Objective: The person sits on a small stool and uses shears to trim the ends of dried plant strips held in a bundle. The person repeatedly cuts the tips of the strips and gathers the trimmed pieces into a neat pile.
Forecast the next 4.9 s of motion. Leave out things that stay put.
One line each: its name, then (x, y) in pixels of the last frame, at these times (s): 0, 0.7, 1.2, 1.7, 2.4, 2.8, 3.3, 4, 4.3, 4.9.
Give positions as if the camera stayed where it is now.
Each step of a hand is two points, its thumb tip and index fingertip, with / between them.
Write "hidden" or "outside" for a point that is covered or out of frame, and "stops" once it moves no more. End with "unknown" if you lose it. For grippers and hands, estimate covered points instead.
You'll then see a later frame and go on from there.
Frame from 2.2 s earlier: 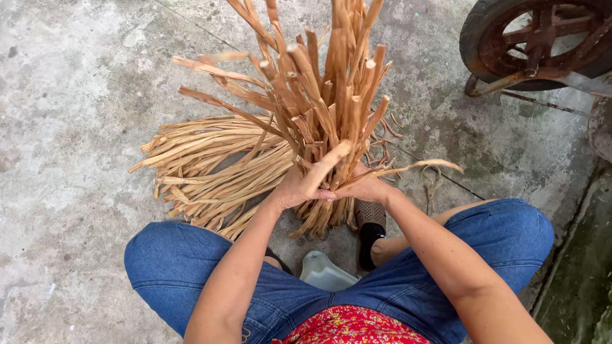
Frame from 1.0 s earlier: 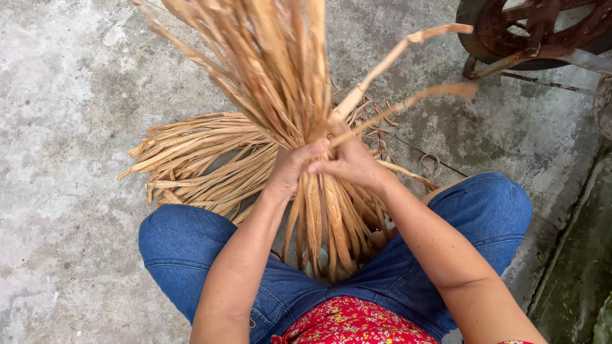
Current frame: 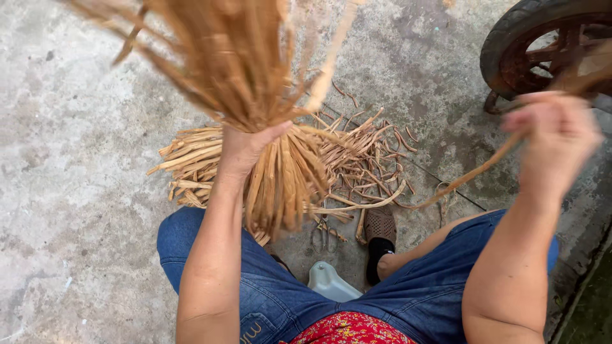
bundle of dried plant strips: (260, 124) (366, 148) (361, 133) (312, 90) (338, 178) (333, 179) (336, 186) (335, 169) (325, 168) (324, 169)
single long dried plant strip: (497, 156) hidden hidden (355, 171) (400, 158) (405, 164) (360, 191) (330, 168) (320, 166) (332, 172)
left hand: (289, 126)/(274, 92) (384, 178)/(379, 138) (378, 159)/(364, 95) (329, 107)/(342, 63) (357, 197)/(358, 149) (358, 148)/(361, 146) (360, 178)/(362, 175) (323, 122)/(327, 131) (308, 111)/(314, 124) (308, 110)/(317, 121)
right hand: (523, 118)/(513, 112) (374, 140)/(372, 129) (377, 99)/(373, 92) (359, 191)/(353, 158) (385, 168)/(384, 159) (377, 181)/(375, 177) (344, 141)/(344, 138) (347, 179)/(347, 162) (334, 167)/(329, 160) (353, 232)/(354, 219)

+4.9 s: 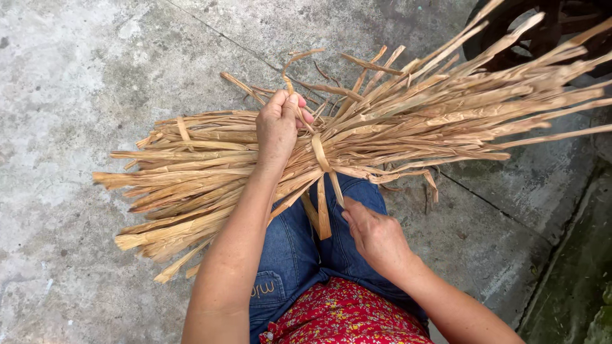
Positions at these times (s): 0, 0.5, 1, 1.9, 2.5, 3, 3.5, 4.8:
bundle of dried plant strips: (314, 155) (318, 171) (318, 181) (321, 174) (321, 174) (319, 174) (318, 175) (316, 185)
single long dried plant strip: (321, 158) (337, 170) (340, 172) (345, 184) (344, 179) (344, 182) (343, 185) (340, 182)
left hand: (294, 95)/(304, 106) (334, 138)/(336, 137) (344, 181)/(343, 157) (341, 169)/(342, 165) (348, 171)/(346, 167) (346, 171)/(342, 167) (341, 174)/(343, 166) (335, 179)/(326, 175)
right hand: (345, 216)/(346, 203) (339, 156)/(338, 149) (354, 151)/(351, 148) (352, 181)/(339, 168) (364, 166)/(364, 157) (346, 161)/(353, 153) (337, 179)/(342, 170) (347, 184)/(354, 180)

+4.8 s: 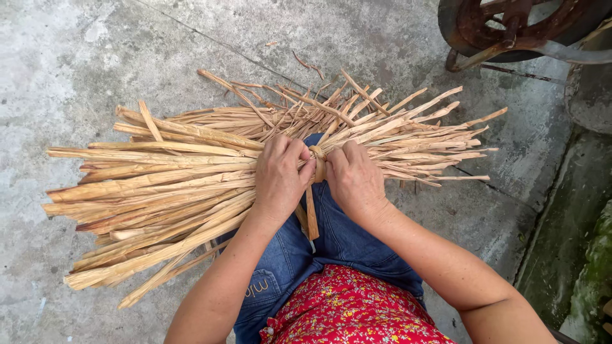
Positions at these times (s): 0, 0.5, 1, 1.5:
right hand: (326, 166)/(333, 161) (313, 164)/(326, 159) (317, 167)/(325, 159) (320, 161)/(320, 161)

